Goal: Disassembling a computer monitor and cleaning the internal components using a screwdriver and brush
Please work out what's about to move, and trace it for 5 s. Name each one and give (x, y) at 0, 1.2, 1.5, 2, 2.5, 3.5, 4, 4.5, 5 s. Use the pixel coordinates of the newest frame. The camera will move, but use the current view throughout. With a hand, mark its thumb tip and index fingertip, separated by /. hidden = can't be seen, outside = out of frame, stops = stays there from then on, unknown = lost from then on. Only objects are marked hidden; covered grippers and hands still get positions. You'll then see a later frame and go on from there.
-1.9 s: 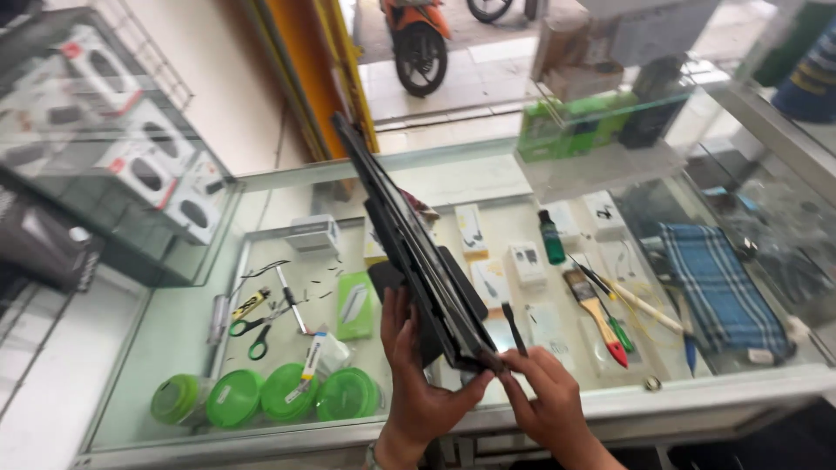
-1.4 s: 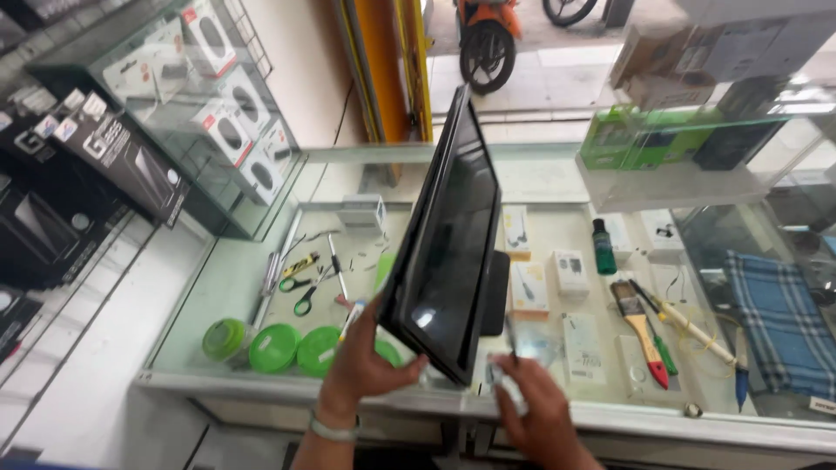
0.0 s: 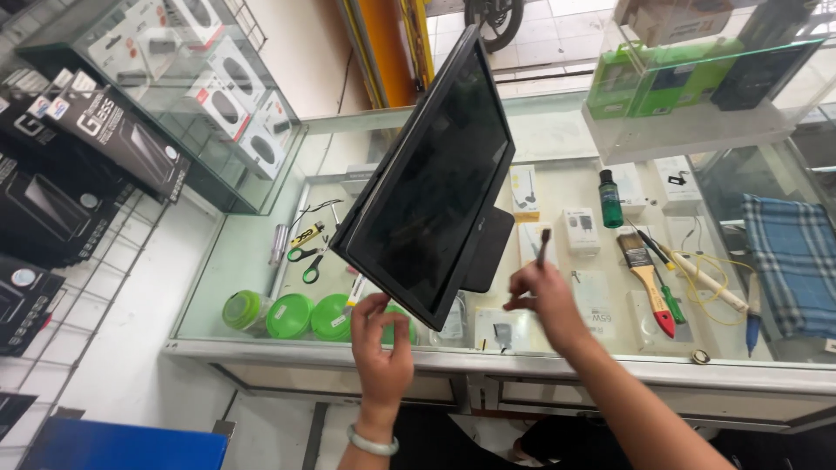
LCD panel with black front bezel: (434, 183) (456, 189) (459, 186) (463, 194) (470, 211) (489, 215) (499, 212) (465, 208) (442, 194)
black monitor rear cover with stand: (415, 176) (426, 182) (426, 179) (433, 180) (438, 197) (455, 201) (464, 197) (443, 206) (441, 207)
flat metal pry tool: (542, 253) (547, 293) (478, 299) (541, 304) (598, 311) (664, 317) (686, 295) (593, 301) (589, 267)
left hand: (399, 318)/(405, 319) (458, 287)/(415, 237) (462, 297)/(418, 251) (462, 293)/(433, 260) (473, 309)/(465, 278) (498, 333)/(464, 287) (515, 323)/(478, 284) (500, 301)/(467, 267) (379, 281)/(365, 251)
right hand: (523, 266)/(516, 286) (460, 290)/(523, 289) (438, 272)/(485, 284) (481, 277)/(532, 295) (520, 278)/(570, 304) (579, 286)/(613, 293) (604, 272)/(635, 291) (529, 282)/(568, 291) (570, 274)/(566, 293)

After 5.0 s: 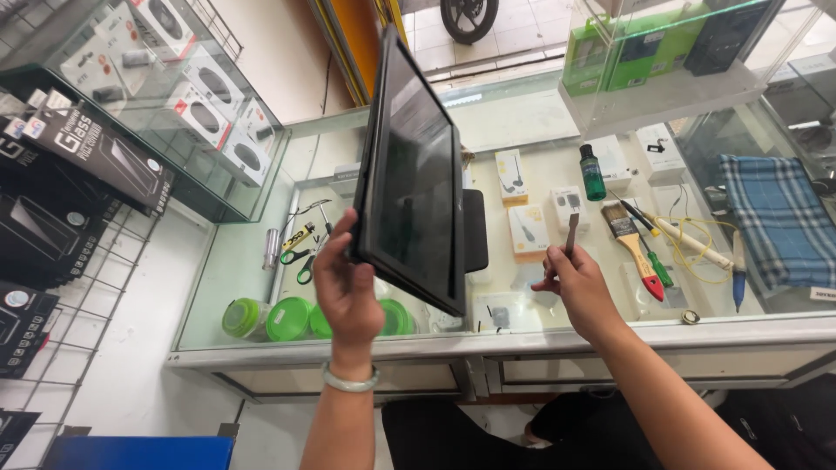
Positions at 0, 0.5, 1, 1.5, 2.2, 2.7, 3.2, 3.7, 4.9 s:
LCD panel with black front bezel: (415, 176) (391, 164) (402, 164) (473, 206) (439, 180) (441, 185) (449, 185) stops
black monitor rear cover with stand: (415, 189) (404, 185) (411, 182) (469, 216) (460, 173) (464, 176) (473, 166) (473, 167) (469, 161)
flat metal pry tool: (571, 239) (543, 136) (553, 132) (605, 296) (517, 320) (544, 307) (538, 294) (528, 313) (521, 315)
left hand: (362, 267)/(345, 239) (275, 212)/(265, 191) (249, 225)/(253, 200) (293, 102)/(313, 91) (525, 301)/(523, 247) (527, 283)/(516, 240) (505, 263)/(508, 247) (506, 265)/(505, 247) (496, 273)/(509, 239)
right hand: (554, 247)/(551, 266) (523, 144)/(529, 157) (527, 141)/(533, 150) (572, 300)/(581, 308) (491, 326)/(493, 315) (569, 316)/(561, 310) (566, 311)/(561, 303) (556, 328)/(549, 318) (545, 342)/(541, 325)

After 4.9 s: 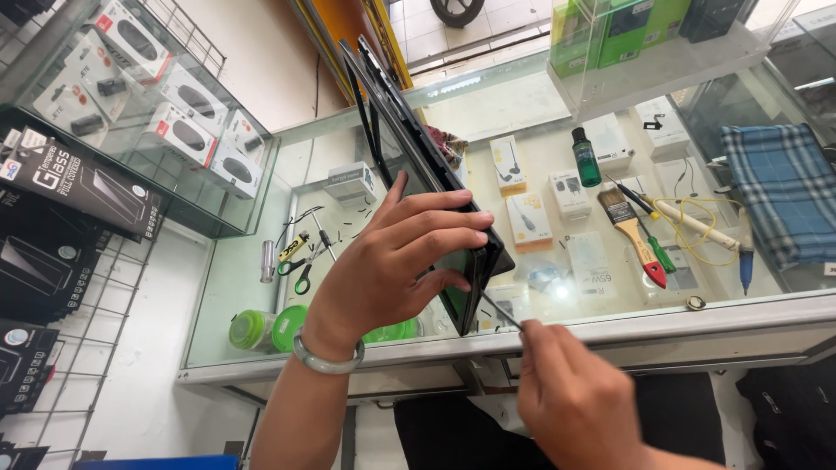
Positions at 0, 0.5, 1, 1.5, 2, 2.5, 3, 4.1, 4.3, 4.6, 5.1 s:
LCD panel with black front bezel: (414, 187) (401, 190) (408, 185) (414, 183) (412, 181) (406, 183) (402, 187) (405, 178) (408, 170) (424, 164) (426, 163)
black monitor rear cover with stand: (434, 163) (422, 164) (429, 161) (436, 159) (439, 158) (433, 158) (427, 164) (428, 156) (425, 147) (456, 140) (454, 141)
flat metal pry tool: (507, 315) (496, 317) (498, 330) (502, 316) (484, 323) (472, 331) (479, 318) (467, 332) (494, 317) (515, 291) (506, 296)
left hand: (473, 276)/(480, 242) (462, 280)/(462, 253) (465, 279)/(462, 252) (468, 280)/(468, 250) (453, 271)/(454, 249) (447, 267)/(444, 249) (438, 276)/(430, 248) (431, 265)/(418, 240) (440, 255)/(436, 220) (478, 222)/(484, 175) (464, 232)/(485, 162)
right hand: (533, 341)/(527, 324) (514, 343)/(504, 319) (531, 349)/(514, 328) (535, 327)/(520, 315) (506, 339)/(495, 326) (492, 358)/(489, 336) (506, 326)/(492, 322) (483, 352)/(476, 333) (507, 333)/(500, 321) (534, 298)/(532, 295) (526, 303)/(521, 300)

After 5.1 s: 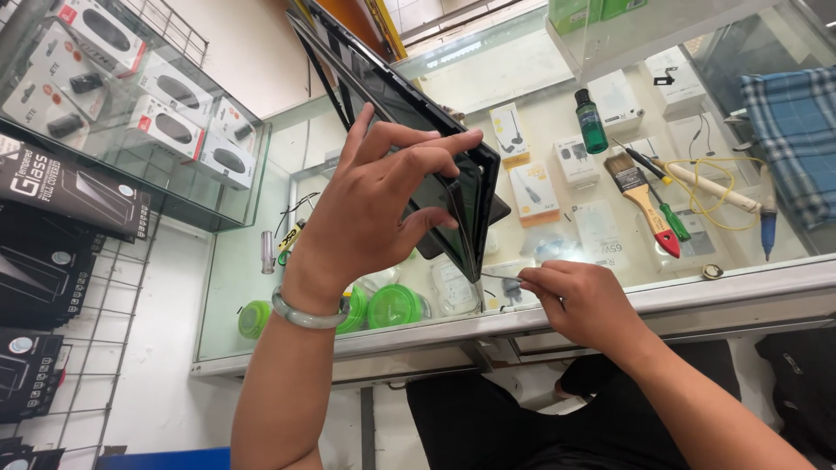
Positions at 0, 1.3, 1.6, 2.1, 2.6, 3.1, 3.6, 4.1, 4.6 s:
LCD panel with black front bezel: (405, 144) (399, 141) (385, 147) (379, 147) (396, 143) (379, 152) (355, 165) (359, 170) (382, 191)
black monitor rear cover with stand: (434, 117) (418, 118) (415, 130) (413, 130) (416, 116) (414, 132) stops
flat metal pry tool: (507, 277) (494, 288) (488, 281) (488, 284) (488, 288) (540, 209) (542, 262) (539, 279) (525, 282)
left hand: (454, 216)/(467, 139) (436, 224)/(412, 192) (425, 231)/(399, 201) (418, 230)/(393, 204) (423, 223)/(404, 194) (416, 226)/(399, 198) (394, 242)/(372, 219) (381, 266)/(342, 238) (408, 280)/(371, 266)
right hand: (529, 284)/(524, 280) (509, 292)/(508, 289) (504, 282)/(513, 283) (507, 293)/(514, 294) (505, 299)/(505, 304) (546, 235)/(541, 229) (523, 258)/(516, 257) (530, 273)/(522, 273) (504, 279)/(507, 270)

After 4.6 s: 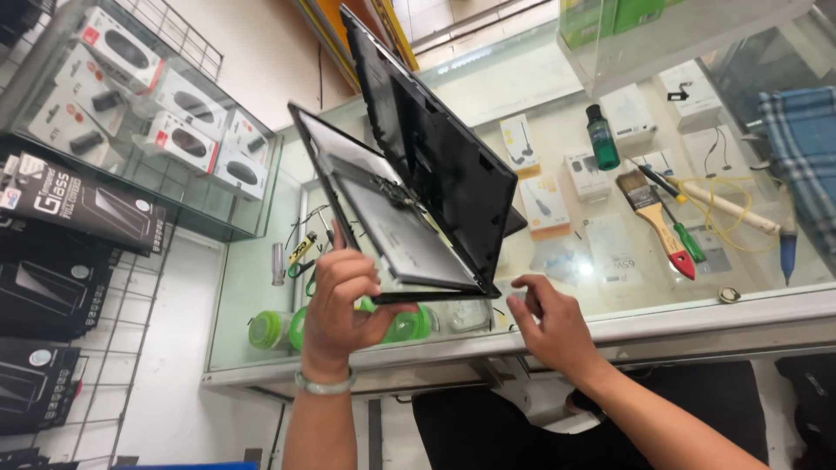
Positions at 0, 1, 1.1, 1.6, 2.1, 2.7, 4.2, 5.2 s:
LCD panel with black front bezel: (389, 215) (373, 265) (373, 268) (377, 275) (393, 276) (390, 278) (344, 282) (323, 290)
black monitor rear cover with stand: (438, 157) (438, 157) (438, 157) (422, 167) (433, 167) (436, 116) (418, 105) (406, 102)
flat metal pry tool: (533, 303) (548, 287) (548, 288) hidden hidden (579, 185) (560, 134) (581, 180)
left hand: (414, 305)/(378, 290) (387, 363)/(344, 369) (382, 365)/(341, 371) (386, 379)/(349, 385) (408, 381)/(372, 393) (406, 382)/(373, 395) (301, 389)/(314, 338) (268, 394)/(281, 350)
right hand: (512, 299)/(515, 290) (520, 287)/(515, 290) (517, 287)/(514, 287) (492, 282)/(499, 284) (506, 267)/(516, 271) (550, 190)/(551, 188) (539, 142)/(535, 139) (558, 186)/(546, 187)

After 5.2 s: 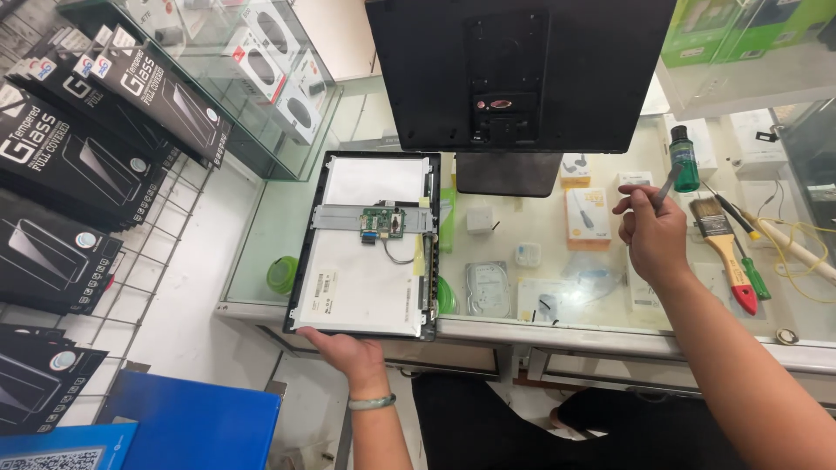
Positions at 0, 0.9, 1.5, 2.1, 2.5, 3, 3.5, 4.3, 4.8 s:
LCD panel with black front bezel: (368, 244) (290, 255) (305, 260) (350, 246) (346, 222) (356, 219) stops
black monitor rear cover with stand: (513, 76) (513, 76) (513, 76) (513, 76) (513, 76) (513, 76) (513, 76) (555, 59) (529, 70)
flat metal pry tool: (665, 191) (641, 193) (556, 240) (560, 242) (561, 242) stops
left hand: (298, 333)/(312, 294) (226, 351)/(237, 308) (230, 349)/(249, 312) (261, 307)/(283, 291) (262, 275)/(287, 276) (273, 290)/(286, 283) (389, 217)/(391, 204) (475, 135)/(482, 118) (455, 158)/(455, 140)
right hand: (636, 192)/(622, 192) (623, 199)/(612, 193) (565, 239)/(556, 215) (572, 229)/(569, 219) (574, 230)/(569, 221) (605, 221)/(598, 207) (730, 292)/(759, 280) (735, 295)/(747, 284) (736, 293)/(747, 282)

